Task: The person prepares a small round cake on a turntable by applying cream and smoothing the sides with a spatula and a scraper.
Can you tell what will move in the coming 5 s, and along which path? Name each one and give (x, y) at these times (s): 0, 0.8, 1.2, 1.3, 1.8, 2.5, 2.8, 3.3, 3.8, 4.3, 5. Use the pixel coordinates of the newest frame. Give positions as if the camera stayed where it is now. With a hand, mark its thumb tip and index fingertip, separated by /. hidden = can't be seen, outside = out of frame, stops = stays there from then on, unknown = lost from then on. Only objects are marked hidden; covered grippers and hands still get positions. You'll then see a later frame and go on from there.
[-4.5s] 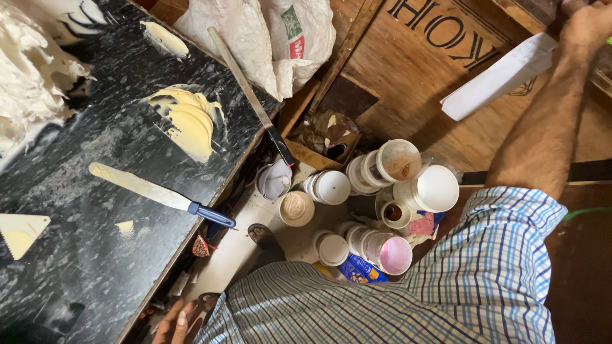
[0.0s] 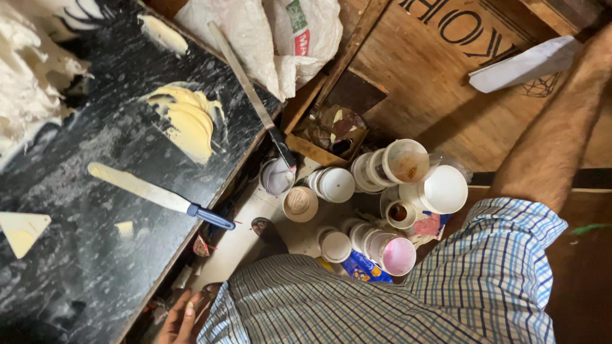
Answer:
round black cake turntable: hidden (136, 305) (136, 305) (136, 305) (136, 305) (136, 305) (136, 305) (136, 305) (136, 305) (136, 305) (193, 282)
left hand: (190, 306)/(188, 289) (232, 322)/(227, 296) outside outside outside outside outside outside outside outside outside
right hand: (577, 3)/outside (265, 298)/(254, 278) outside outside outside outside outside outside outside (221, 284)/(218, 277) (228, 241)/(223, 206)

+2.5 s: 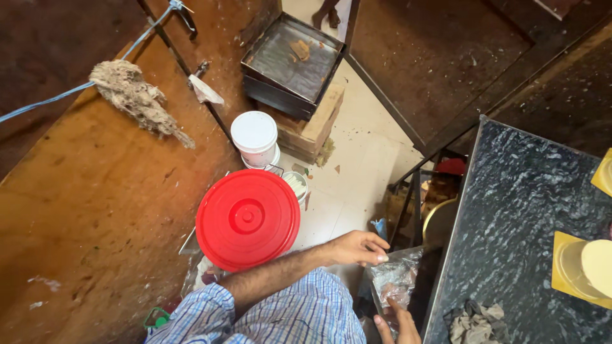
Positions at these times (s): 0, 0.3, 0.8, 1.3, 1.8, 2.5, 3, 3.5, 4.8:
left hand: (380, 258)/(386, 249) (382, 200)/(385, 196) (469, 213)/(441, 146) (454, 315)/(477, 294) outside outside outside outside outside
right hand: (378, 316)/(391, 298) (377, 311)/(389, 295) (440, 333)/(455, 326) outside outside outside outside outside outside

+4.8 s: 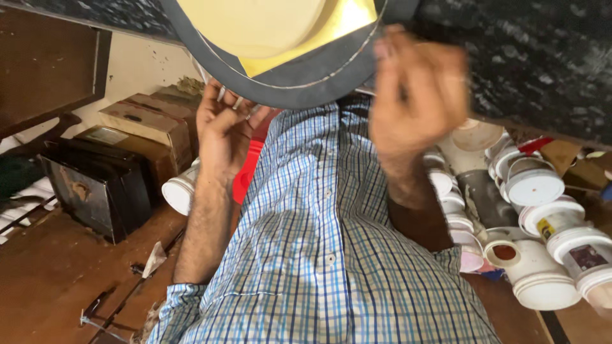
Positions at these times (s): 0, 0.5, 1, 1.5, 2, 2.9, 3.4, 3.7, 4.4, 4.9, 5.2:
round black cake turntable: (287, 43) (283, 30) (287, 34) (285, 37) (287, 35) (281, 36) (274, 34) (276, 33) (279, 29) stops
round cream cake on gold board: (263, 21) (254, 11) (251, 15) (256, 18) (260, 18) (257, 16) (247, 14) (250, 14) (253, 10) stops
dark rectangular scraper: (397, 17) (398, 8) (416, 6) (399, 8) (354, 24) (353, 18) (387, 2) (405, 1) outside (365, 6) (363, 9)
left hand: (242, 111)/(231, 73) (245, 125)/(233, 75) (243, 115)/(224, 68) (246, 117)/(229, 71) (246, 121)/(227, 73) (248, 120)/(235, 75) stops
right hand: (392, 42)/(405, 29) (392, 45)/(399, 35) (395, 37)/(400, 35) (385, 36)/(397, 22) (389, 37)/(394, 24) (382, 30)/(394, 16) (386, 29)/(394, 16) (385, 29)/(391, 16) (386, 29)/(396, 14) (389, 30)/(388, 24) (387, 27)/(399, 14)

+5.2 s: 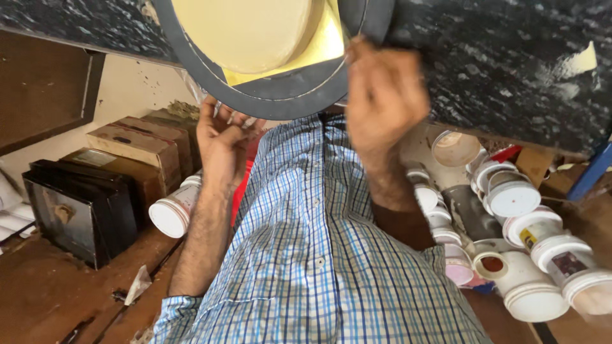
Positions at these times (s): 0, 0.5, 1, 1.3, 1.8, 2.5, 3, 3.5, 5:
round black cake turntable: (274, 48) (270, 50) (268, 50) (273, 48) (268, 37) (196, 40) stops
round cream cake on gold board: (249, 31) (245, 31) (242, 31) (253, 31) (281, 13) (233, 6) (20, 44) outside hidden
blue-handled palette spatula: (591, 172) (591, 172) (591, 172) (591, 172) (591, 172) (591, 172) (591, 172) (591, 172) (550, 61)
dark rectangular scraper: (344, 31) (375, 18) (379, 21) (339, 35) (495, 60) (279, 148) (155, 119) (161, 16) hidden
left hand: (241, 129)/(220, 86) (238, 127)/(216, 83) (239, 126)/(219, 81) (242, 130)/(224, 85) (216, 108)/(224, 85) (199, 87)/(208, 71) (50, 96)/(58, 86) (31, 59)/(28, 54) (73, 84)/(63, 52)
right hand: (366, 46)/(376, 34) (375, 46)/(378, 34) (367, 49)/(373, 34) (372, 55)/(373, 41) (479, 98)/(477, 73) (286, 148)/(292, 145) (156, 112)/(153, 107) outside (497, 113)/(544, 96)

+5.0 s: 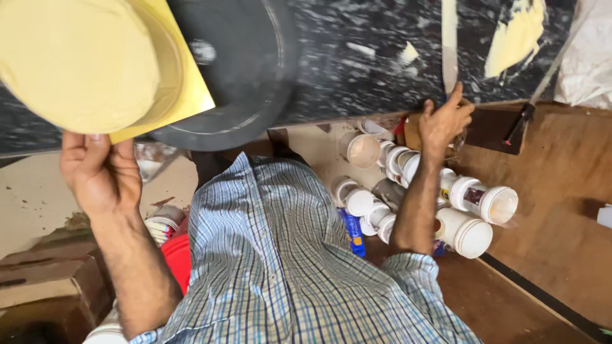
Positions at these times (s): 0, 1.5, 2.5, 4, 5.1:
round black cake turntable: (206, 57) (257, 76) (259, 83) (275, 75) (283, 77)
round cream cake on gold board: (91, 59) (259, 67) (263, 69) (271, 63) (278, 66)
blue-handled palette spatula: (449, 57) (423, 66) (342, 68) (352, 76) (321, 94)
left hand: (94, 125)/(80, 98) (195, 93)/(172, 79) (230, 115)/(223, 108) (195, 68)/(193, 66) (272, 154)/(258, 121)
right hand: (429, 100)/(453, 81) (405, 153)/(407, 139) (353, 135)/(345, 112) (363, 139)/(355, 112) (343, 160)/(333, 133)

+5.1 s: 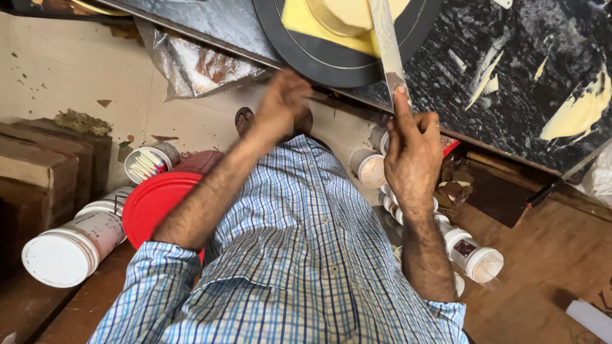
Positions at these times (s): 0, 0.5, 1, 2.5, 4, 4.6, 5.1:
round black cake turntable: (346, 29) (342, 30) (356, 23) (344, 7) (329, 41) (333, 48) (329, 45)
round cream cake on gold board: (349, 13) (354, 15) (368, 9) outside (341, 24) (338, 31) (336, 30)
blue-handled palette spatula: (389, 53) (388, 55) (382, 50) (480, 98) stops
dark rectangular scraper: outside outside outside outside (491, 32) (479, 33) (484, 34)
left hand: (304, 106)/(299, 68) (314, 112)/(304, 71) (319, 131)/(323, 92) (192, 23)/(178, 4) (306, 113)/(305, 83) (293, 135)/(312, 106) (286, 113)/(283, 63)
right hand: (391, 125)/(399, 90) (388, 125)/(397, 91) (381, 126)/(391, 90) (359, 140)/(359, 115) (418, 77)/(425, 55) (414, 71)/(419, 53) (413, 74)/(420, 54)

